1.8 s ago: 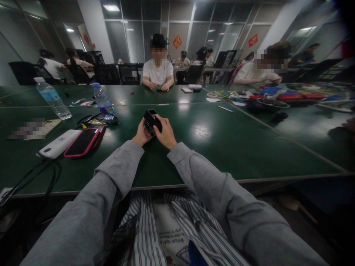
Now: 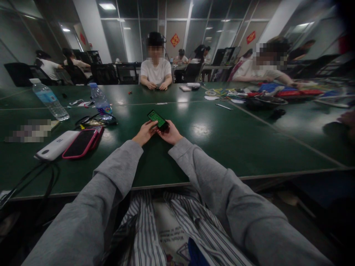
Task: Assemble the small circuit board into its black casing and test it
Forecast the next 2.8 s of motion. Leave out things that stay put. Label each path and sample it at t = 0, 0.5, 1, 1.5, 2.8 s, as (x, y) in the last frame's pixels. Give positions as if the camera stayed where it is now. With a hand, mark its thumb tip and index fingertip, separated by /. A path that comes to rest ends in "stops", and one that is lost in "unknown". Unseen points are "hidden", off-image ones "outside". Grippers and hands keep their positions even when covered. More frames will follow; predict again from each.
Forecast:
small green circuit board: (158, 120) (157, 121) (150, 127) hidden (149, 126)
black plastic casing: (159, 121) (158, 122) (154, 122) (149, 125) (162, 121)
left hand: (159, 122)/(155, 120) (157, 122)/(155, 121) (143, 114)/(154, 119) (144, 114)/(154, 118) (141, 118)/(152, 118)
right hand: (165, 120)/(161, 122) (163, 121)/(161, 122) (159, 121)/(159, 119) (149, 132)/(149, 122) (163, 125)/(165, 117)

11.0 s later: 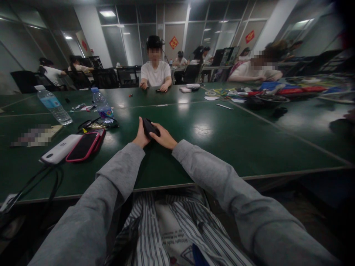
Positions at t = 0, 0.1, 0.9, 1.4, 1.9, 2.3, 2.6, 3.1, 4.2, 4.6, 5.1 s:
small green circuit board: hidden hidden (147, 128) (147, 129) (147, 128) (147, 128) (147, 128) (148, 129) (155, 124) (158, 122) (159, 123)
black plastic casing: (150, 129) (150, 129) (168, 118) (168, 119) (167, 120) (166, 121) (164, 120) (156, 121) (150, 125) (159, 124) (160, 124)
left hand: (141, 117)/(154, 120) (140, 117)/(155, 120) (140, 120)/(150, 120) (139, 120)/(151, 120) (139, 120)/(150, 120) (139, 120)/(151, 120) (139, 120)/(151, 120) (139, 120)/(151, 120) (137, 114)/(151, 117) (158, 120)/(155, 120) (161, 124)/(155, 116)
right hand: (150, 133)/(150, 123) (150, 134)/(150, 123) (169, 119)/(171, 115) (170, 119)/(171, 117) (169, 120)/(170, 118) (169, 120)/(169, 118) (166, 119)/(167, 116) (158, 123)/(157, 116) (154, 126)/(154, 121) (165, 123)/(161, 124) (165, 122)/(159, 125)

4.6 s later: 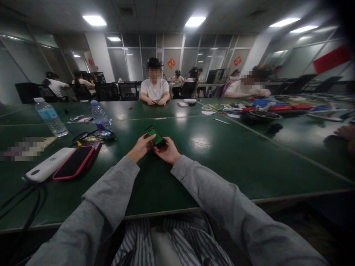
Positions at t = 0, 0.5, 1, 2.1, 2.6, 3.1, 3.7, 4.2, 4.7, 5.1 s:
small green circuit board: (156, 137) (157, 137) (155, 138) hidden (147, 142) stops
black plastic casing: (157, 138) (158, 139) (158, 139) (149, 143) (158, 130) (161, 132) (156, 136) stops
left hand: (155, 134)/(153, 134) (158, 139)/(152, 131) (149, 132)/(154, 137) (142, 132)/(153, 135) (140, 134)/(151, 135) stops
right hand: (162, 138)/(158, 138) (162, 136)/(157, 140) (160, 137)/(158, 138) (147, 149)/(149, 138) (158, 135)/(162, 125) (161, 137)/(164, 128) (156, 142)/(158, 131) (155, 141)/(157, 134) (156, 139)/(157, 134) (155, 142)/(157, 133)

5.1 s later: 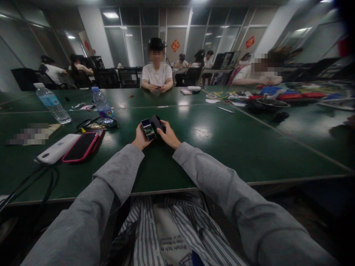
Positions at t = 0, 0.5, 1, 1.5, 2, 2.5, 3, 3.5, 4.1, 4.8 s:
small green circuit board: (148, 129) (150, 129) (148, 129) (155, 126) (163, 123) (162, 124) (161, 124) (157, 127) (149, 130) (149, 129)
left hand: (144, 122)/(151, 123) (145, 122)/(153, 123) (143, 123)/(154, 123) (143, 118)/(158, 120) (161, 123)/(160, 123) (163, 126)/(160, 125) (162, 127)/(160, 125) (147, 118)/(157, 124) (143, 120)/(154, 123) (143, 121)/(153, 122)
right hand: (158, 129)/(160, 120) (159, 130)/(160, 120) (158, 126)/(159, 117) (157, 129)/(158, 123) (170, 123)/(165, 123) (168, 123)/(164, 124) (167, 123)/(164, 124) (162, 125)/(163, 125) (156, 128)/(160, 117) (157, 129)/(160, 117)

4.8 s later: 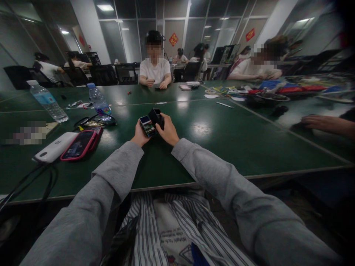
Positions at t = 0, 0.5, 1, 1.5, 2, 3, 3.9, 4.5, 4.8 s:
small green circuit board: (147, 126) (147, 126) (147, 125) (146, 128) (163, 119) (157, 121) (158, 120) (153, 126) (149, 127)
black plastic casing: (156, 119) (156, 118) (156, 119) (153, 122) (164, 121) (158, 122) (159, 121) (155, 125) (153, 127)
left hand: (142, 118)/(151, 119) (141, 118)/(151, 119) (142, 119)/(152, 120) (141, 118)/(151, 119) (148, 110)/(158, 115) (160, 122)/(160, 121) (160, 122)/(159, 119) (150, 116)/(157, 118) (140, 116)/(154, 120)
right hand: (155, 125)/(158, 113) (155, 122)/(159, 112) (156, 120)/(158, 115) (152, 125)/(154, 116) (168, 119)/(163, 119) (162, 116)/(158, 122) (163, 115)/(160, 120) (159, 122)/(159, 124) (156, 124)/(156, 125)

